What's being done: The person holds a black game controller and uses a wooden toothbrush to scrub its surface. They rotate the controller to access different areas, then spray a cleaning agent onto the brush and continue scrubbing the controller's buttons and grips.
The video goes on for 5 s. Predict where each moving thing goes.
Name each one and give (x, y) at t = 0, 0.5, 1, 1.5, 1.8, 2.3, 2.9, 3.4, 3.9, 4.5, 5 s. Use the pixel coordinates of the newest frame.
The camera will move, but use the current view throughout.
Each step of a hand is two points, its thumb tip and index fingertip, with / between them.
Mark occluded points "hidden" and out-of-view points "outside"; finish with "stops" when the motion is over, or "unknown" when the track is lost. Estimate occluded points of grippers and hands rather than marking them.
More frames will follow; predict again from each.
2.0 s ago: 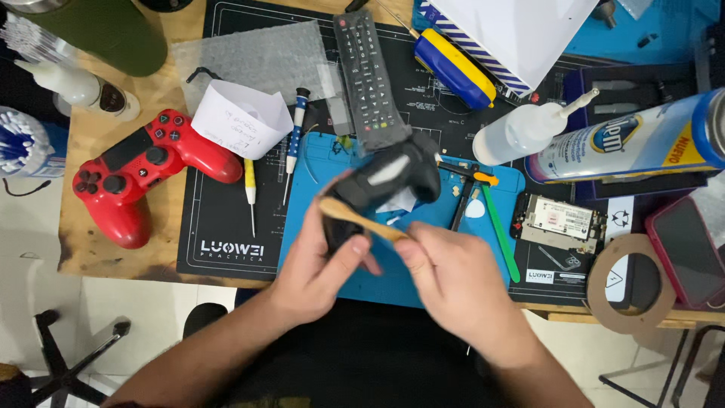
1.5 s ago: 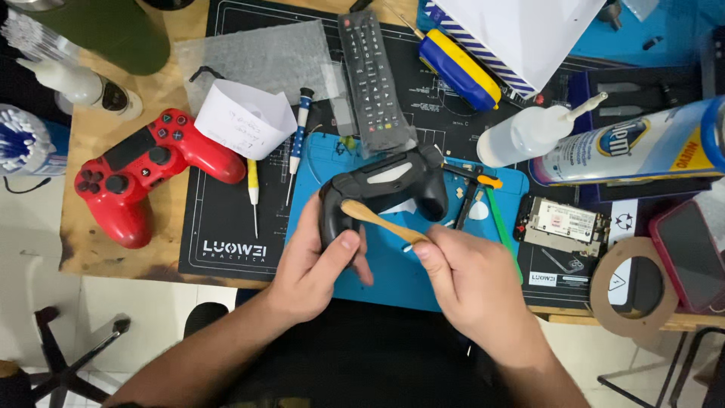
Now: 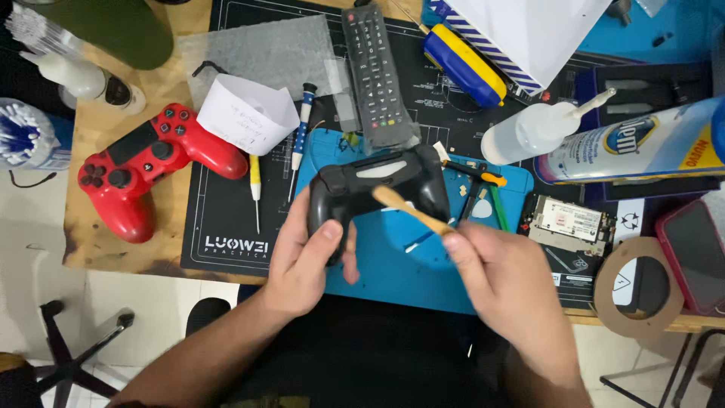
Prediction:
wooden toothbrush: (421, 215) (383, 220) (409, 226) (380, 220) (373, 211) (383, 214) (378, 207) (428, 214) (426, 212) (421, 229) (392, 225)
left hand: (337, 224)/(350, 180) (336, 225)/(346, 186) (342, 229)/(350, 183) (349, 222)/(336, 161) (354, 228)/(339, 163) (353, 223)/(338, 162) (359, 224)/(343, 164) (355, 224)/(345, 164) (355, 223)/(344, 165) (352, 225)/(345, 168) (352, 222)/(339, 163)
right hand: (451, 240)/(449, 254) (413, 249)/(415, 270) (433, 262)/(431, 280) (403, 249)/(420, 255) (398, 239)/(419, 247) (410, 241)/(431, 247) (408, 229)/(432, 238) (458, 234)/(476, 250) (455, 238)/(458, 257) (453, 277)/(437, 226) (436, 275)/(413, 225)

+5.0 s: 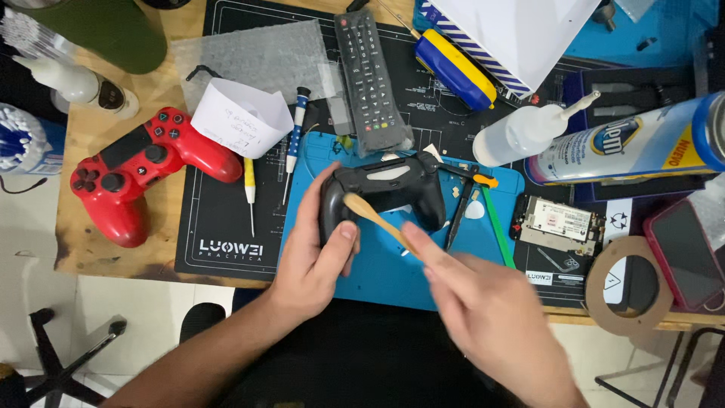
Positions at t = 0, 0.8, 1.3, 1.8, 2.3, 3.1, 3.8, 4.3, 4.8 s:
black game controller: (382, 189) (383, 188) (385, 188) (384, 189) (385, 189) (383, 191) (382, 204) (387, 217) (407, 243)
wooden toothbrush: (389, 227) (368, 207) (390, 220) (373, 206) (393, 216) (439, 217) (490, 198) (493, 203) (550, 232)
left hand: (348, 224)/(336, 166) (351, 223)/(337, 166) (352, 222)/(341, 166) (354, 225)/(339, 167) (353, 225)/(343, 169) (353, 226)/(345, 169) (328, 232)/(341, 177) (325, 240)/(344, 184) (356, 257)/(352, 187)
right hand: (431, 277)/(409, 227) (408, 247)/(388, 208) (430, 260)/(407, 218) (417, 244)/(395, 205) (435, 248)/(412, 211) (476, 260)/(462, 214) (511, 249)/(499, 204) (484, 257)/(471, 223) (468, 290)/(498, 247)

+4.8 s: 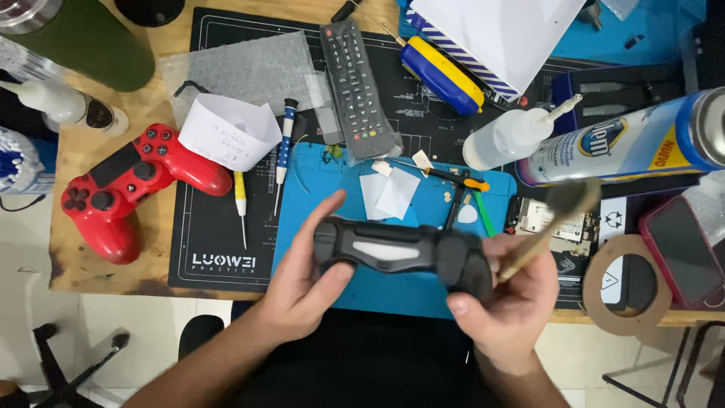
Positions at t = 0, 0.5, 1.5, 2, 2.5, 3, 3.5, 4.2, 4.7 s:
black game controller: (397, 250) (387, 245) (412, 258) (405, 234) (388, 240) (384, 231) (379, 220) (377, 213) (380, 218)
wooden toothbrush: (538, 236) (509, 242) (512, 273) (483, 235) (450, 253) (435, 254) (405, 262) (417, 240) (433, 223)
left hand: (345, 267)/(340, 196) (344, 259)/(333, 201) (403, 315)/(381, 210) (419, 248)/(407, 202) (407, 248)/(389, 208) (399, 240)/(380, 199) (392, 237)/(374, 191) (392, 227)/(373, 182) (398, 223)/(375, 182)
right hand: (458, 297)/(489, 252) (445, 270)/(468, 239) (425, 294)/(440, 236) (517, 275)/(495, 250) (482, 299)/(477, 265) (444, 281)/(443, 241) (454, 313)/(442, 274) (462, 292)/(459, 290) (470, 284)/(468, 288)

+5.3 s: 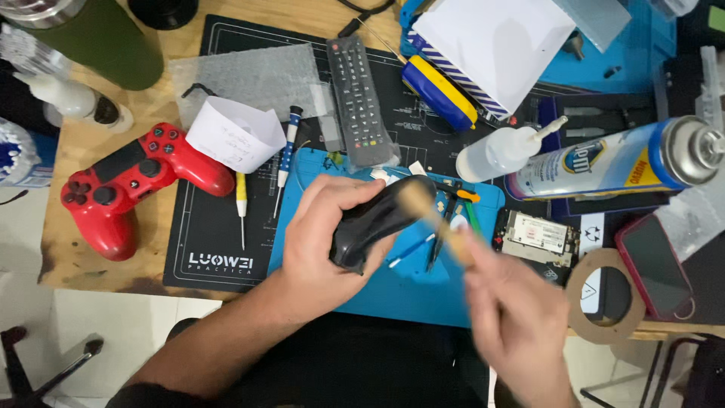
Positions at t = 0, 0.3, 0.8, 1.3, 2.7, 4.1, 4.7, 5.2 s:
black game controller: (379, 221) (381, 221) (383, 221) (378, 220) (382, 217) (386, 225) (396, 224) (404, 227)
wooden toothbrush: (443, 228) (412, 246) (385, 278) (399, 268) (451, 247) (479, 258) stops
blue and yellow aerosol spray can: (609, 162) (609, 162) (609, 162) (609, 162) (609, 162) (609, 162) (460, 278) (469, 272)
left hand: (397, 228)/(377, 186) (393, 234)/(379, 190) (397, 234)/(380, 191) (398, 231)/(378, 189) (399, 227)/(381, 183) (406, 240)/(390, 197) (408, 237)/(399, 188) (415, 239)/(407, 195)
right hand: (474, 274)/(466, 231) (454, 299)/(438, 260) (428, 317)/(415, 276) (437, 306)/(428, 267) (472, 298)/(473, 254) (613, 142)/outside (435, 306)/(451, 250) (443, 296)/(467, 239)

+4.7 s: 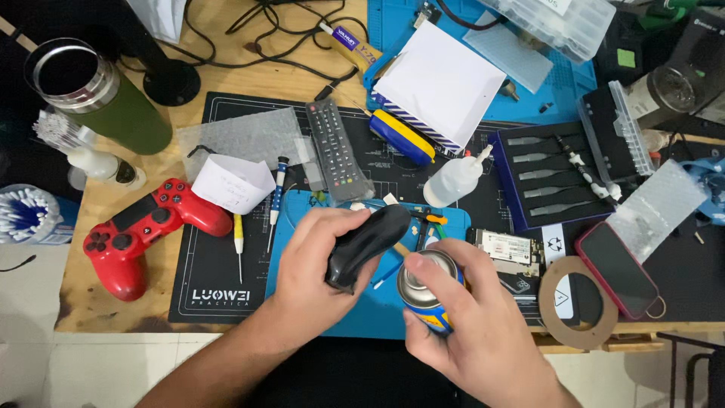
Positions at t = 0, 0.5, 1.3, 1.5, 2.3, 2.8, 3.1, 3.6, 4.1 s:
black game controller: (367, 244) (374, 246) (352, 240) (354, 248) stops
blue and yellow aerosol spray can: (432, 290) (437, 283) (523, 275) (559, 260) (501, 258) (466, 302) (556, 252) (527, 199) (517, 192)
left hand: (379, 255)/(366, 214) (385, 256)/(373, 219) (368, 252)/(351, 213) (369, 259)/(354, 222) (376, 268)/(361, 226) stops
right hand: (409, 314)/(413, 260) (414, 303)/(423, 249) (506, 275)/(615, 232) (548, 254)/(680, 236) (489, 274)/(605, 232) (455, 326)/(519, 262) (557, 249)/(670, 225) (517, 198)/(607, 165) (512, 194)/(604, 153)

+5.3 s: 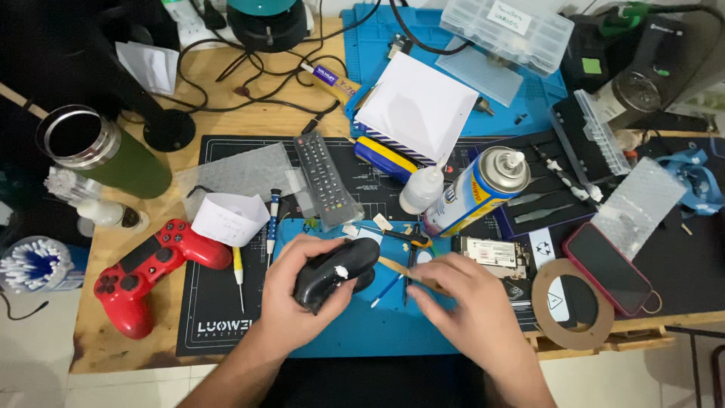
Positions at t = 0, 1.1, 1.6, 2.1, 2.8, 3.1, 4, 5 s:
black game controller: (336, 271) (341, 259) (348, 259) (347, 262) (349, 254) (346, 260) (351, 257) (354, 263)
wooden toothbrush: (406, 272) (357, 285) (382, 258) (389, 259) (362, 298) (383, 261) (364, 279) (391, 254)
left hand: (350, 280)/(340, 245) (357, 271)/(338, 237) (362, 268)/(345, 233) stops
right hand: (410, 292)/(412, 275) (393, 319)/(378, 294) (418, 296)/(405, 284) (421, 301)/(408, 290) (397, 320)/(392, 301) (408, 292)/(409, 270) (397, 311)/(392, 303) (416, 285)/(414, 266)

